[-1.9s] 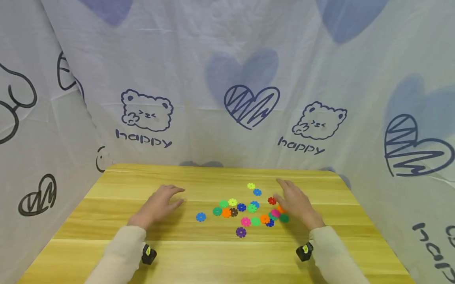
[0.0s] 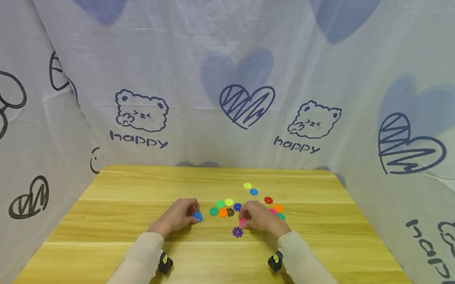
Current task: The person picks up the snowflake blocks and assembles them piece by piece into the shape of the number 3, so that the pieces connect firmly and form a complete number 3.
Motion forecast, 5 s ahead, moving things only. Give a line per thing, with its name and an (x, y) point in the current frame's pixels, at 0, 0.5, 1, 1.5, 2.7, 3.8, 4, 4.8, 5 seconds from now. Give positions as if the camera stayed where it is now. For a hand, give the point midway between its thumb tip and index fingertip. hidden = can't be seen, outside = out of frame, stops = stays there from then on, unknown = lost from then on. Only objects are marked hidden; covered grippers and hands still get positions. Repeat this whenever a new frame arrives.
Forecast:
light blue snowflake block: (198, 217) (198, 217) (200, 217) (202, 215) (209, 214) stops
pink snowflake block: (242, 223) (244, 223) (243, 222) (239, 214) (224, 213) (220, 213) stops
left hand: (199, 213) (197, 211) (199, 211) (201, 211) (209, 210) stops
right hand: (238, 219) (237, 219) (236, 213) (235, 206) (221, 206) (217, 209) stops

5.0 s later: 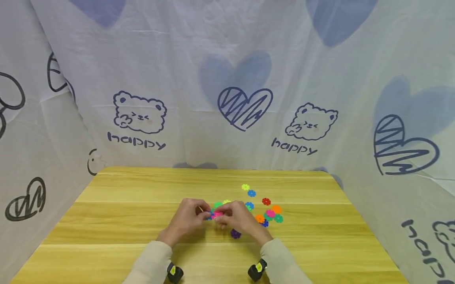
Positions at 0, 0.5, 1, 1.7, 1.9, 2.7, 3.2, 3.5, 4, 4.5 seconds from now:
purple snowflake block: (235, 234) (235, 234) (235, 234) (235, 234) (235, 234) (235, 233) (234, 233) (235, 230) (235, 227) (232, 223)
left hand: (211, 210) (211, 209) (212, 218) (213, 220) (213, 220) (215, 220) (216, 219) stops
right hand: (213, 212) (217, 211) (217, 215) (216, 219) (216, 219) (231, 227) (232, 229) (231, 228) (231, 218) (229, 214)

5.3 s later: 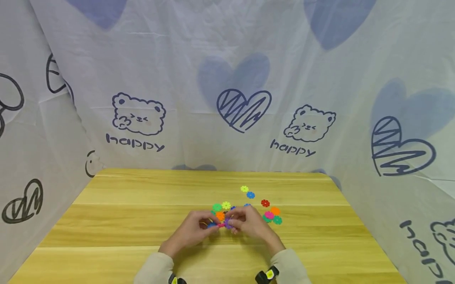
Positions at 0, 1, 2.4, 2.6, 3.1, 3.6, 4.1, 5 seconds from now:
light blue snowflake block: (212, 225) (211, 222) (211, 230) (212, 231) (212, 235) stops
purple snowflake block: (229, 224) (226, 219) (223, 218) (223, 217) (220, 219) stops
right hand: (225, 215) (225, 213) (223, 211) (224, 211) (226, 210) (237, 214) stops

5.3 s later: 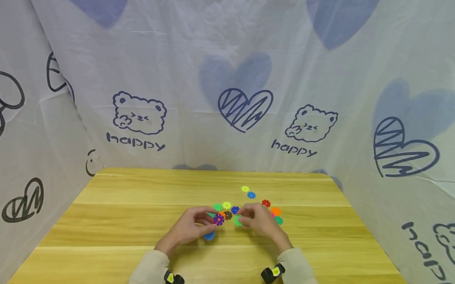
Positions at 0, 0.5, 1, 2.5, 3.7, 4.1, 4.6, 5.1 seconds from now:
light blue snowflake block: (209, 235) (211, 236) (212, 236) (210, 235) (212, 244) stops
purple snowflake block: (219, 220) (221, 220) (221, 221) (219, 221) (215, 224) (212, 223) (212, 228) (213, 229)
light green snowflake block: (238, 221) (232, 219) (231, 219) (227, 219) (223, 220) (218, 220) stops
right hand: (235, 214) (231, 214) (229, 215) (226, 216) (228, 213) (250, 211) (251, 218) (251, 218)

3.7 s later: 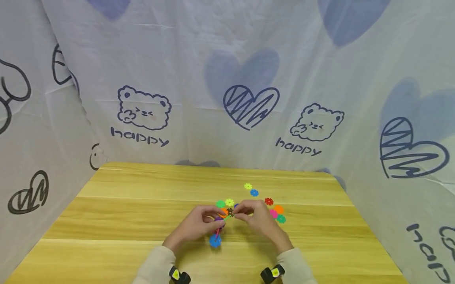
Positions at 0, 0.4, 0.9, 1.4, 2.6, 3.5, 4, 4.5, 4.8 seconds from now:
light blue snowflake block: (215, 241) (216, 242) (215, 240) (215, 242) (213, 243) (212, 245) (209, 247) (207, 248) (213, 244)
purple snowflake block: (218, 222) (216, 220) (216, 225) (216, 226) (218, 227) (217, 231) (216, 233) (216, 234) (219, 228)
light green snowflake block: (227, 218) (221, 218) (219, 218) (220, 219) (222, 222) (225, 224) (224, 226) (224, 228) (226, 222)
orange snowflake block: hidden (260, 220) (259, 219) (260, 219) (239, 216) (233, 221) (232, 223) (231, 225) (232, 216)
right hand: (232, 211) (253, 209) (254, 216) (254, 216) (236, 209) (230, 212) (229, 214) (227, 216) (230, 209)

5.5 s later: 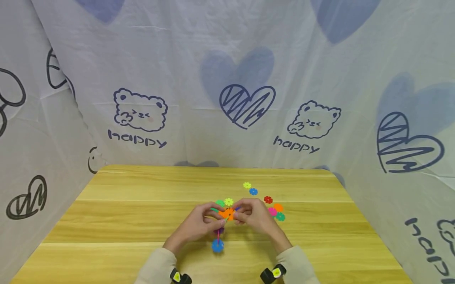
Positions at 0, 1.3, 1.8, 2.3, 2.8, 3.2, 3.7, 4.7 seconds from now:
dark blue snowflake block: hidden (265, 222) (265, 221) (264, 219) (262, 217) (255, 213) (240, 213) (236, 214)
right hand: (230, 209) (252, 204) (259, 215) (260, 217) (258, 213) (251, 209) (237, 209) (232, 212)

